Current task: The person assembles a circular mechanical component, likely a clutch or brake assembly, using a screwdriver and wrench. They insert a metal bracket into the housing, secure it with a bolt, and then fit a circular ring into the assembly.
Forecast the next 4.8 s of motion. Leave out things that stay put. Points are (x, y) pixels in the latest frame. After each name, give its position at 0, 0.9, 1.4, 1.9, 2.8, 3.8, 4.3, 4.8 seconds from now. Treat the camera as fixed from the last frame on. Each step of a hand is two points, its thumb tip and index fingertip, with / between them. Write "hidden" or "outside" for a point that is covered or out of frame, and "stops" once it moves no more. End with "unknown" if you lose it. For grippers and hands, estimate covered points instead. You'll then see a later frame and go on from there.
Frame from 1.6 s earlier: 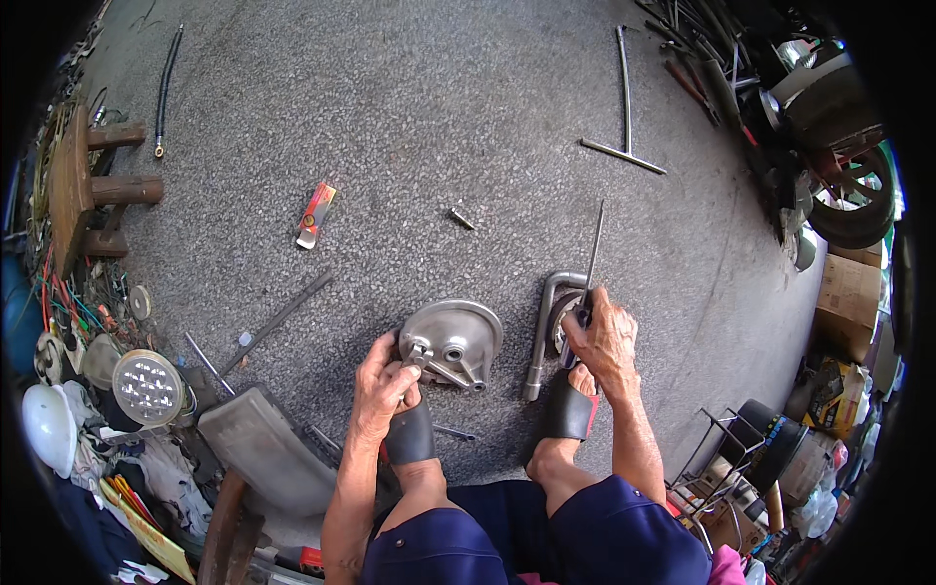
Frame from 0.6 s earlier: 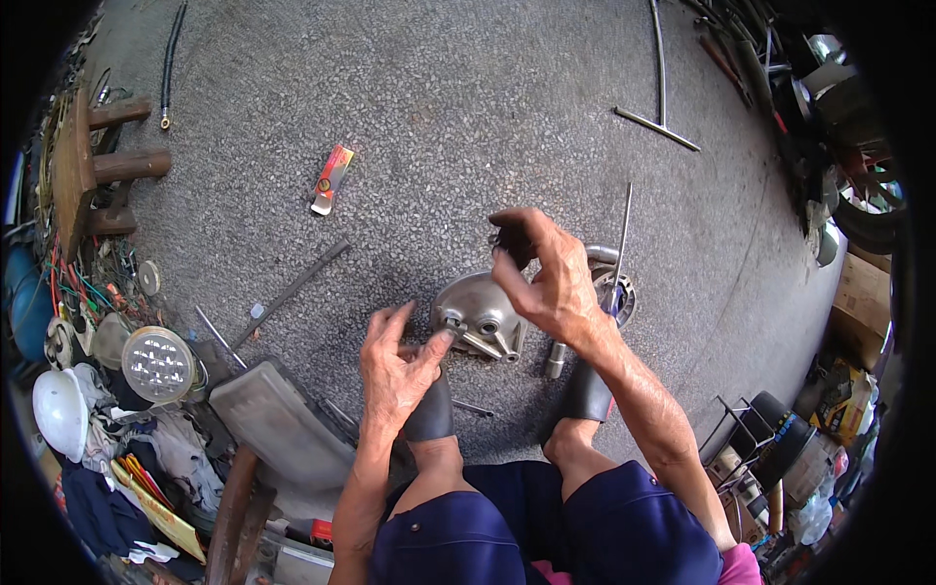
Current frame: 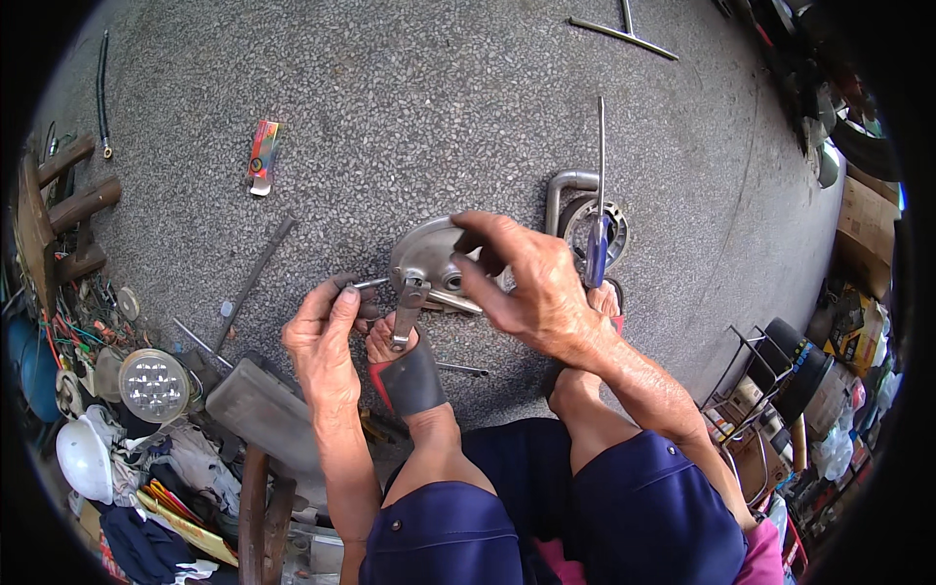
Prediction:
round silver brake backing plate: (443, 263) (451, 260) (452, 260) (453, 261) (409, 162) stops
flat metal brake lever arm: (408, 310) (407, 310) (407, 310) (407, 314) (366, 229) stops
small steel bolt: (369, 284) (388, 279) (409, 282) (413, 283) (367, 180) (370, 190) stops
long offset ring wrench: (449, 367) (449, 367) (449, 367) (449, 367) (449, 367) (449, 367) (451, 363) (459, 287)
left hand: (354, 291)/(354, 275) (374, 281)/(376, 265) (397, 288)/(397, 271) (417, 298)/(392, 262) (378, 173)/(367, 146) (358, 331)/(354, 320) (353, 317)/(352, 317) (305, 286)/(308, 280)
right hand: (462, 269)/(459, 222) (471, 303)/(468, 281) (457, 317)/(456, 298) (502, 317)/(513, 304) (459, 191)/(486, 198) (490, 276)/(505, 274) (470, 372)/(484, 357) (486, 291)/(507, 279)

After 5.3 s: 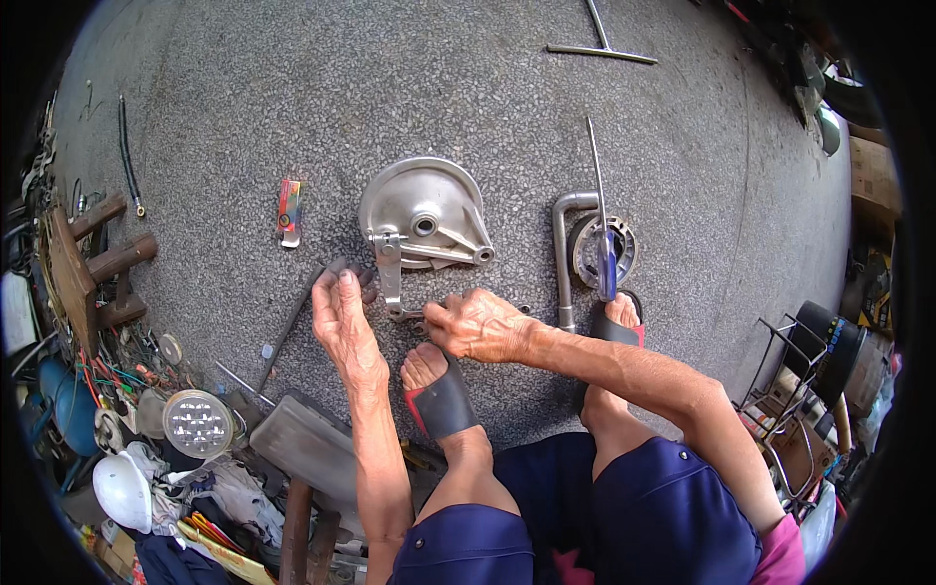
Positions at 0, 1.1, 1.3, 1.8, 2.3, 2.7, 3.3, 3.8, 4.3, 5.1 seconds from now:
flat metal brake lever arm: (389, 271) (389, 269) (389, 270) (430, 290) (438, 290) stops
small steel bolt: (386, 237) (384, 236) (386, 237) (413, 264) (420, 263) (414, 263) stops
long offset ring wrench: (442, 325) (471, 322) stops
left hand: (346, 275)/(343, 263) (362, 245)/(367, 236) (361, 246)/(365, 238) (392, 275)/(398, 269) stops
right hand: (451, 338)/(452, 330) (445, 243)/(441, 232) (450, 244)/(449, 236) (455, 256)/(452, 261) (446, 250)/(447, 266) (441, 248)/(441, 260) (442, 254)/(441, 261) stops

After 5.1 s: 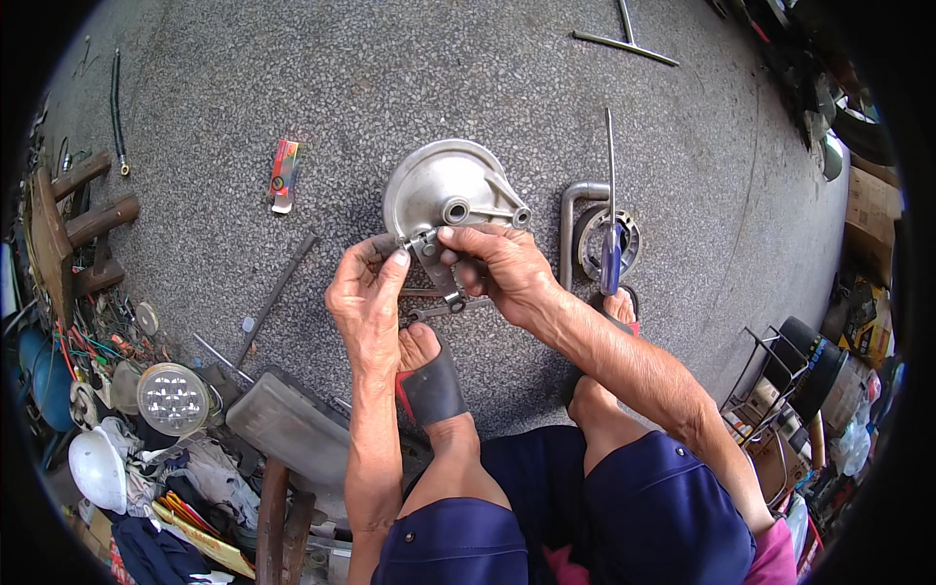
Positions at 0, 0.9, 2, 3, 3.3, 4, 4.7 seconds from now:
left hand: (397, 249)/(396, 244) (403, 248)/(398, 246) (401, 242)/(402, 256) (405, 243)/(403, 252) (400, 237)/(402, 253) (396, 234)/(405, 263) (408, 244)/(405, 249)

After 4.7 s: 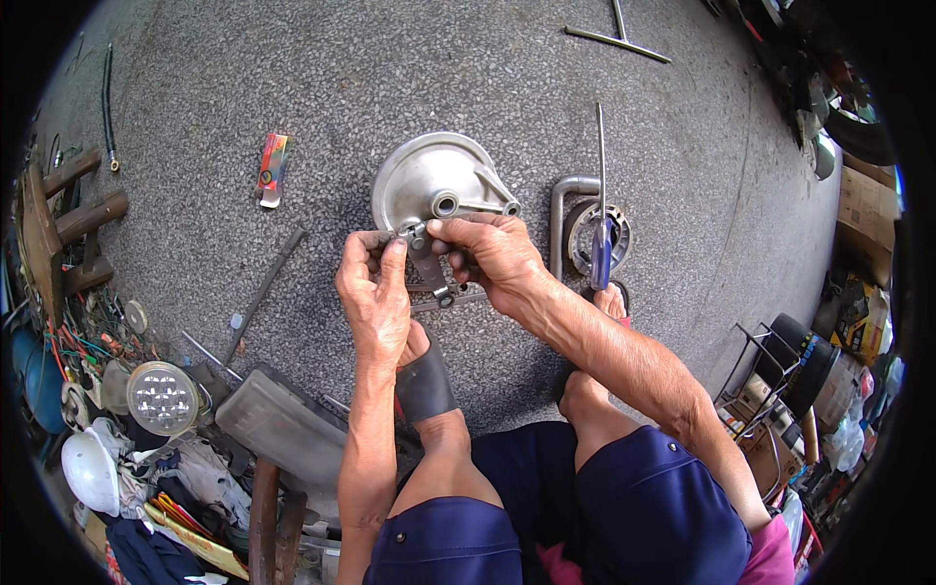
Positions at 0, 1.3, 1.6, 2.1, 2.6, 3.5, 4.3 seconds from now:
short combination wrench: (421, 287) (397, 296) (355, 295) (362, 304) (337, 297) (347, 283) (339, 279)
long offset ring wrench: (461, 300) (464, 309) (493, 316) (535, 314) (546, 296) (484, 281) (477, 281)
left hand: (397, 238)/(393, 244) (374, 280)/(370, 311) (328, 286)/(338, 288) (341, 287)/(326, 270) (321, 318)/(290, 313) (347, 285)/(333, 279) (341, 281)/(329, 274)
right hand: (435, 224)/(435, 236) (498, 316)/(497, 307) (513, 331)/(524, 311) (526, 348)/(546, 341) (540, 303)/(553, 294) (506, 315)/(478, 279) (499, 309)/(470, 278)

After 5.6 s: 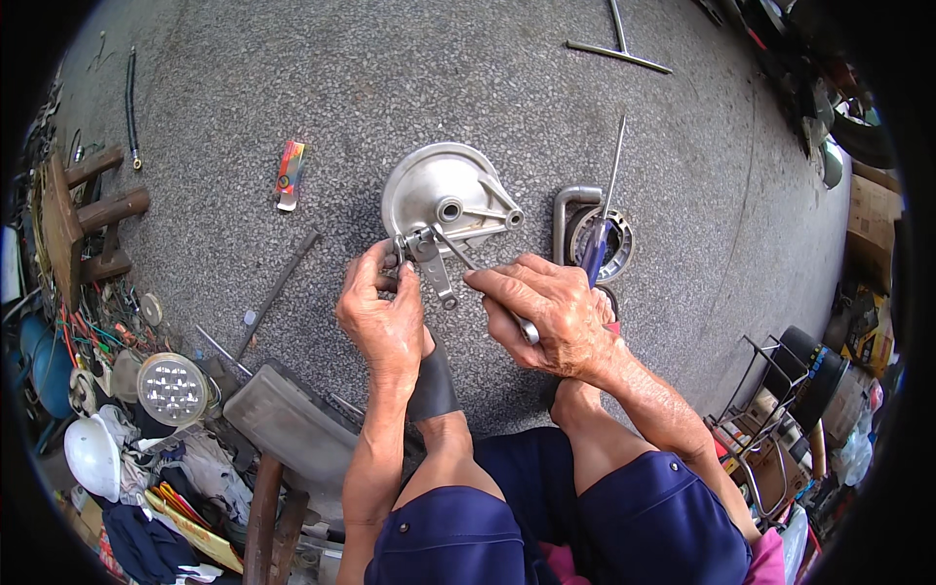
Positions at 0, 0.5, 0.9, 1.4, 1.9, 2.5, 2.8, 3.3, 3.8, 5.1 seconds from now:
long offset ring wrench: (481, 278) (484, 278) (481, 290) (481, 290) (531, 269) (511, 237) (486, 201) (463, 278) (421, 157) (436, 160)
left hand: (405, 269)/(391, 245) (410, 271)/(395, 249) (410, 260)/(400, 245) (420, 259)/(400, 241) (436, 260)/(399, 238) (403, 255)/(399, 239) (404, 254)/(400, 239) (450, 260)/(413, 246) (448, 255)/(417, 247) (442, 254)/(413, 244)
right hand: (500, 302)/(475, 274) (496, 312)/(478, 276) (494, 328)/(478, 294) (489, 331)/(477, 293) (516, 283)/(522, 259) (514, 241)/(501, 228) (490, 196)/(479, 198) (468, 303)/(451, 271) (395, 132)/(420, 144) (416, 160)/(443, 169)

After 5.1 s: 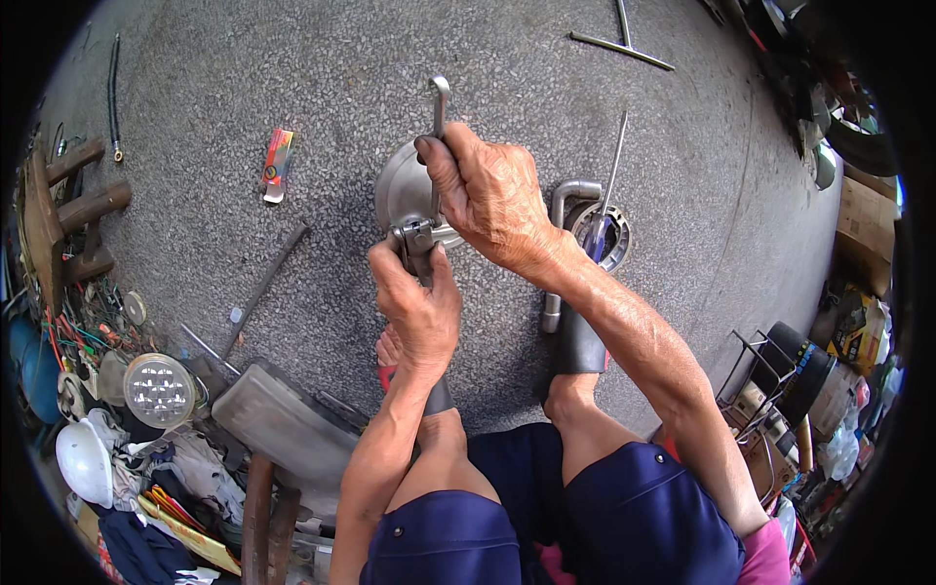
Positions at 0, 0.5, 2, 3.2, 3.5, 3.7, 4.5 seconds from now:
long offset ring wrench: (437, 152) (487, 245) (485, 283) (482, 264) (403, 146) (422, 90) (497, 275)
right hand: (416, 152)/(443, 162) (463, 254)/(471, 228) (467, 293)/(465, 256) (459, 264)/(460, 238) (394, 151)/(413, 155) (402, 95)/(429, 110) (480, 282)/(477, 244)

